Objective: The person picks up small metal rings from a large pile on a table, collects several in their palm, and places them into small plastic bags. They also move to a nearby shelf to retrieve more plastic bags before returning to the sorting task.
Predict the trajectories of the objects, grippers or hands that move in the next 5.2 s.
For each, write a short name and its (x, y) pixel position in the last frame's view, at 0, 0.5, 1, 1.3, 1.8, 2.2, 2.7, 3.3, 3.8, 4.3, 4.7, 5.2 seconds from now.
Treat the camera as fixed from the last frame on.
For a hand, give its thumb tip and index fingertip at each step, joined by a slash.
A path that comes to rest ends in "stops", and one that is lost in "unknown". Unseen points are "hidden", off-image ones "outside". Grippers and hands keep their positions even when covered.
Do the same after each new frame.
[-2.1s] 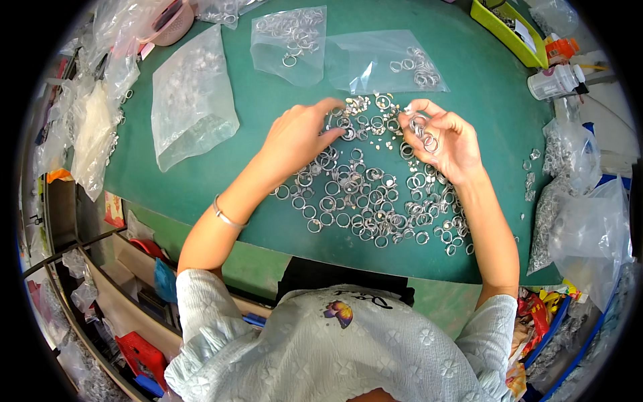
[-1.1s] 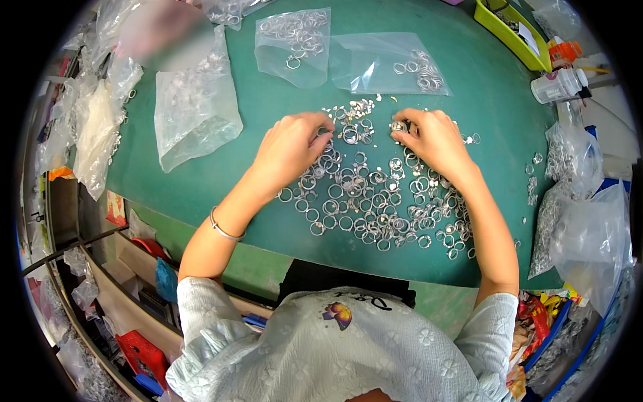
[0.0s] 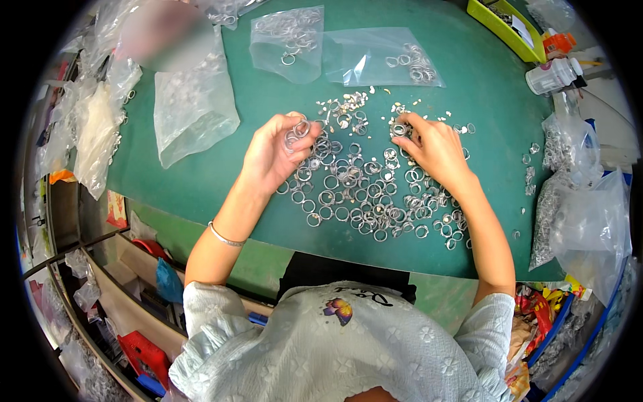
bunch of silver rings: (296, 135) hidden hidden hidden hidden hidden (367, 167) (368, 168) hidden hidden hidden hidden
single silver ring: hidden hidden (408, 138) (409, 130) (417, 144) (414, 166) (395, 174) (401, 170) outside outside outside hidden
left hand: (294, 117)/(295, 126) (317, 150)/(315, 138) (300, 139)/(300, 129) (305, 146)/(305, 131) (310, 141)/(304, 134) (324, 135)/(324, 128) (385, 170)/(383, 164) (398, 175)/(396, 168) outside outside outside outside
right hand: (400, 138)/(405, 124) (345, 155)/(344, 138) (413, 147)/(418, 135) (414, 136)/(418, 131) (426, 139)/(415, 148) (422, 158)/(412, 166) (404, 170)/(399, 178) (405, 173)/(406, 174) (413, 169)/(412, 163) (431, 163)/(429, 159) stops

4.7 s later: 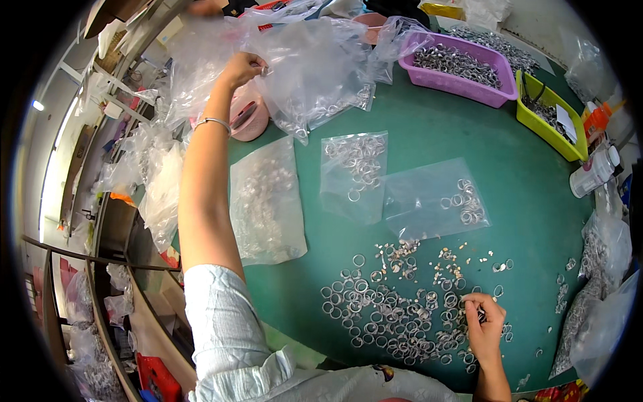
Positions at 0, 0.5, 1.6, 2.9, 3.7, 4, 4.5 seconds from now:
bunch of silver rings: (481, 315) (477, 317) hidden hidden (425, 304) (415, 309) (416, 313)
left hand: (253, 70)/(255, 68) (248, 89)/(253, 87) (354, 253)/(349, 244) (318, 268)/(340, 271) (344, 298)/(344, 284) (343, 303)/(344, 290) (342, 304)/(343, 296)
right hand: (466, 303)/(465, 301) (463, 306)/(462, 303) (398, 260)/(405, 257) (398, 287)/(394, 284) (429, 284)/(423, 295) (393, 305)/(389, 295) (409, 310)/(402, 305)

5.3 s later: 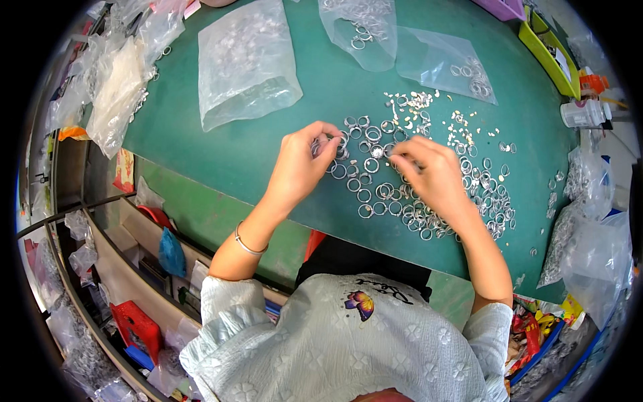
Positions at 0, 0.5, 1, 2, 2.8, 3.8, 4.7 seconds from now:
bunch of silver rings: hidden hidden (421, 167) (410, 184) hidden hidden hidden
bunch of silver rings: (318, 147) (322, 161) (316, 158) (350, 201) (300, 266) (208, 249) (105, 299)
wide silver ring: hidden hidden (351, 152) (373, 174) (314, 250) (203, 233) (94, 282)
left hand: (337, 143)/(337, 137) (337, 159)/(334, 150) (343, 156)/(346, 157) (364, 174)/(373, 176) (322, 267)/(318, 258) (211, 244)/(212, 242) (97, 291)/(100, 288)
right hand: (395, 162)/(395, 155) (384, 175)/(384, 171) (395, 164)/(392, 167) (383, 183)/(388, 164) (317, 250)/(312, 251) (205, 231)/(212, 240) (91, 283)/(99, 282)

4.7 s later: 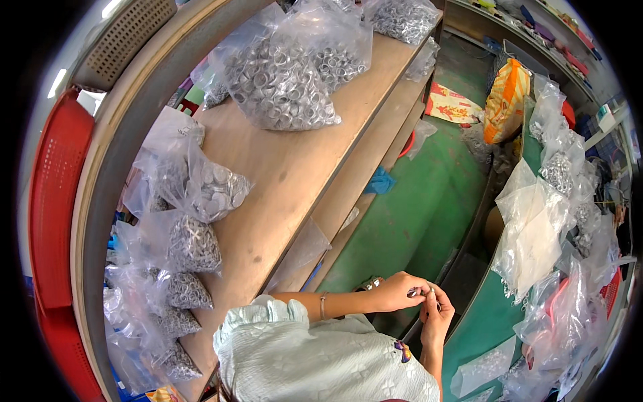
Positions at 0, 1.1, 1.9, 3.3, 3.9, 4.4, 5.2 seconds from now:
bunch of silver rings: hidden hidden hidden (371, 5) (396, 26) (397, 32) (390, 20)
bunch of silver rings: (413, 292) (342, 169) hidden (374, 69) hidden hidden hidden
wide silver ring: (431, 289) (365, 161) (387, 107) (375, 59) (389, 41) (364, 24) (368, 35)
clear plastic bag partly filled with rings: hidden (332, 22) (332, 22) (345, 19) (352, 26) (352, 25) (346, 33)
left hand: (425, 298)/(424, 294) (363, 164)/(366, 173) (387, 106)/(389, 117) (377, 60)/(379, 63) (390, 44)/(395, 45) (369, 28)/(368, 27) (343, 43)/(344, 44)
right hand: (433, 291)/(427, 284) (425, 267)/(415, 265) (533, 102)/(516, 120) (363, 5)/(361, 7) (384, 22)/(379, 24) (385, 30)/(382, 31) (368, 34)/(366, 33)

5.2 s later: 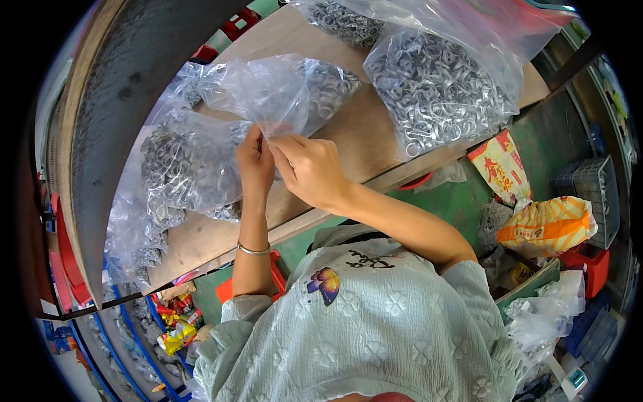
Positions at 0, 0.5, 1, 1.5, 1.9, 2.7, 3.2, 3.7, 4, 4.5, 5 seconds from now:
bunch of silver rings: (354, 114) (354, 94) (350, 171) (328, 109) (315, 73) (283, 170) (267, 242) (262, 299) (248, 336) hidden hidden
wide silver ring: (294, 139) (303, 144) (319, 184) (310, 212) (283, 245) (259, 270) (265, 270) (263, 312) (254, 347) (273, 390) outside
clear plastic bag partly filled with rings: (299, 93) (288, 94) (288, 94) (288, 94) (306, 57) (303, 56) (226, 140) hidden hidden hidden hidden
left hand: (268, 129)/(276, 126) (298, 159)/(309, 156) (320, 194)/(328, 188) (314, 224)/(317, 218) (286, 253)/(290, 247) (262, 277)/(267, 272) (270, 278)/(270, 273) (270, 316)/(267, 314) (258, 348)/(256, 347) (274, 390)/(275, 388) outside
right hand: (278, 152)/(277, 148) (327, 86)/(320, 85) (323, 164)/(319, 159) (306, 171)/(305, 162) (293, 82)/(300, 75) (321, 57)/(328, 67) (256, 243)/(247, 233) (263, 309)/(267, 309) (253, 345)/(256, 343) (255, 376)/(261, 376) (250, 369)/(254, 367)

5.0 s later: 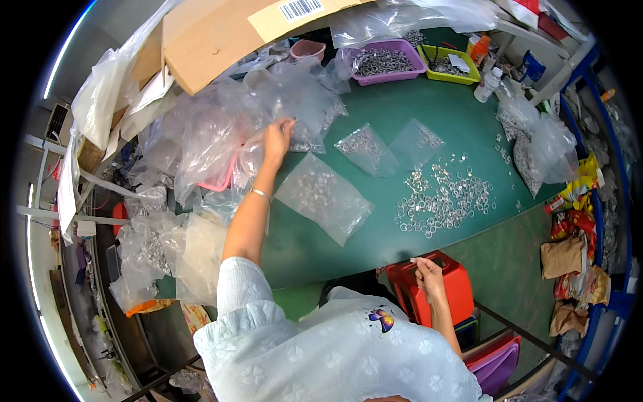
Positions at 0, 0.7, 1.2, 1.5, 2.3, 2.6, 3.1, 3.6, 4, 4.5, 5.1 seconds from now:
bunch of silver rings: hidden hidden hidden hidden hidden hidden hidden (431, 149) (455, 197) (464, 219) (483, 225)
bunch of silver rings: hidden hidden hidden hidden hidden hidden hidden (368, 202) (412, 215) (439, 229) (471, 231)
wide silver ring: (293, 120) hidden hidden hidden (296, 136) (301, 137) hidden hidden hidden hidden hidden
left hand: (294, 124)/(294, 123) (283, 119)/(281, 122) (285, 130)/(284, 131) (285, 144)/(285, 145) (295, 139)/(294, 137) (298, 142)/(298, 139) (291, 136)/(288, 134) (364, 181)/(370, 180) (403, 206)/(412, 203) (427, 222)/(437, 212) (464, 225)/(462, 209)
right hand: (419, 260)/(412, 261) (421, 241)/(416, 245) (426, 236)/(421, 240) (438, 228)/(433, 232) (299, 119)/(296, 113) (301, 126)/(303, 125) (299, 125)/(308, 127) (421, 135)/(412, 141) (451, 180)/(445, 189) (467, 204)/(459, 208) (475, 222)/(481, 208)

